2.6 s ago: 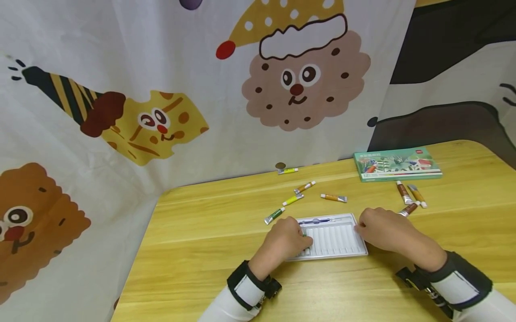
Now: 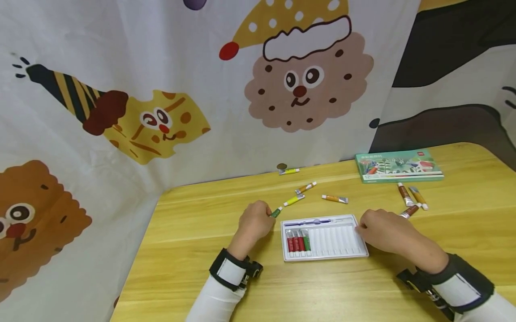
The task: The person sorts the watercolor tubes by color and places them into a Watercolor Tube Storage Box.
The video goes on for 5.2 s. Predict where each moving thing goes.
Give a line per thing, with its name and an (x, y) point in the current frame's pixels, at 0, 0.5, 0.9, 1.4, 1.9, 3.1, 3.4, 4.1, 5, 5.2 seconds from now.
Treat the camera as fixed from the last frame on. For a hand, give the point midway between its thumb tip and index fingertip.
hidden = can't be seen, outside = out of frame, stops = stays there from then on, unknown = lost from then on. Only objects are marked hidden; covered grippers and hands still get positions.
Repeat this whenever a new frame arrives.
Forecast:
green paint tube: (276, 213) (306, 221) (320, 230) (319, 222) (319, 223) (313, 246) stops
left hand: (275, 222) (305, 225) (319, 230) (323, 216) (325, 223) (314, 246) stops
right hand: (363, 234) (340, 225) (329, 234) (326, 233) (329, 229) (359, 232) stops

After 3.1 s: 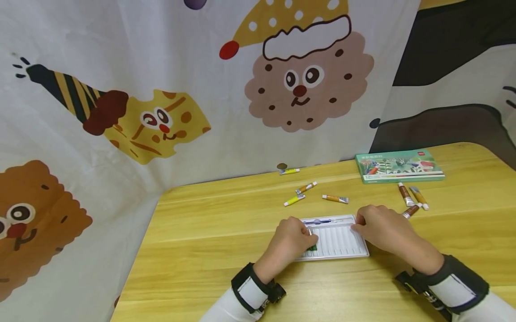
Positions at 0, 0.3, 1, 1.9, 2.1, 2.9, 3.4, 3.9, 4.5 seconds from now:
left hand: (313, 245) (314, 245) (313, 246) (315, 249) (315, 249) (315, 248) (307, 213) (300, 201) (296, 207)

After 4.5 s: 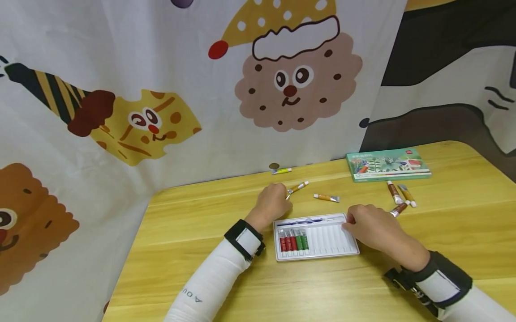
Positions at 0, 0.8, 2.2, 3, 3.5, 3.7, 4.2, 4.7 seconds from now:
yellow paint tube: (288, 197) (296, 217) (311, 242) stops
left hand: (288, 207) (296, 216) (311, 243) (311, 242) (311, 249) (312, 250) (311, 250) (303, 211)

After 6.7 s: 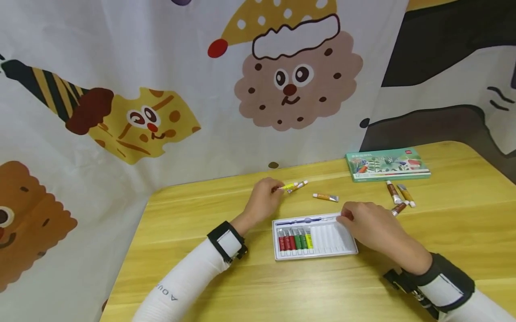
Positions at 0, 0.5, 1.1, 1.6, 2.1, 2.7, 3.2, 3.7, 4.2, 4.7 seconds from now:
yellow paint tube: (287, 187) (312, 221) (316, 230) (321, 220) (319, 221) (312, 231) (313, 237) stops
left hand: (287, 189) (312, 222) (317, 225) (283, 228) (275, 244) stops
right hand: (343, 221) (322, 223) (321, 236) (326, 227) (323, 229) (315, 239) (314, 241) (320, 248) stops

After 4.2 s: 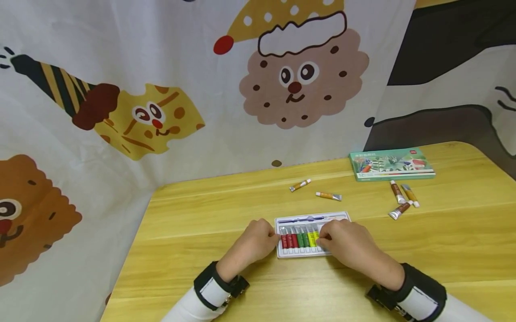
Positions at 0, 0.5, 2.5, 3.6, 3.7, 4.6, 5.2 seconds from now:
ochre paint tube: (410, 195) (410, 195) (409, 193) (334, 209) (331, 214) (323, 236) (322, 237)
right hand: (320, 246) (320, 247) (418, 200) (335, 217) (332, 222) (323, 238) (326, 243)

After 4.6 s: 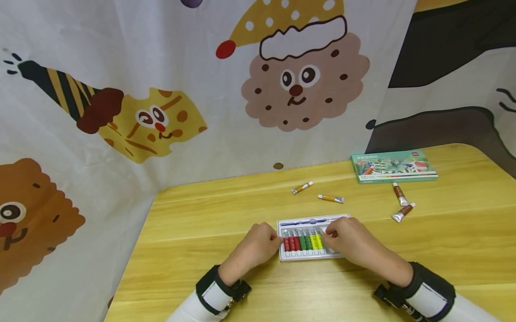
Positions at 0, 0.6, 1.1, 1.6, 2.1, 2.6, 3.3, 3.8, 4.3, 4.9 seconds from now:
right hand: (326, 241) (328, 245) (329, 247) (329, 248) (329, 248) (328, 249) (331, 213) (334, 200) stops

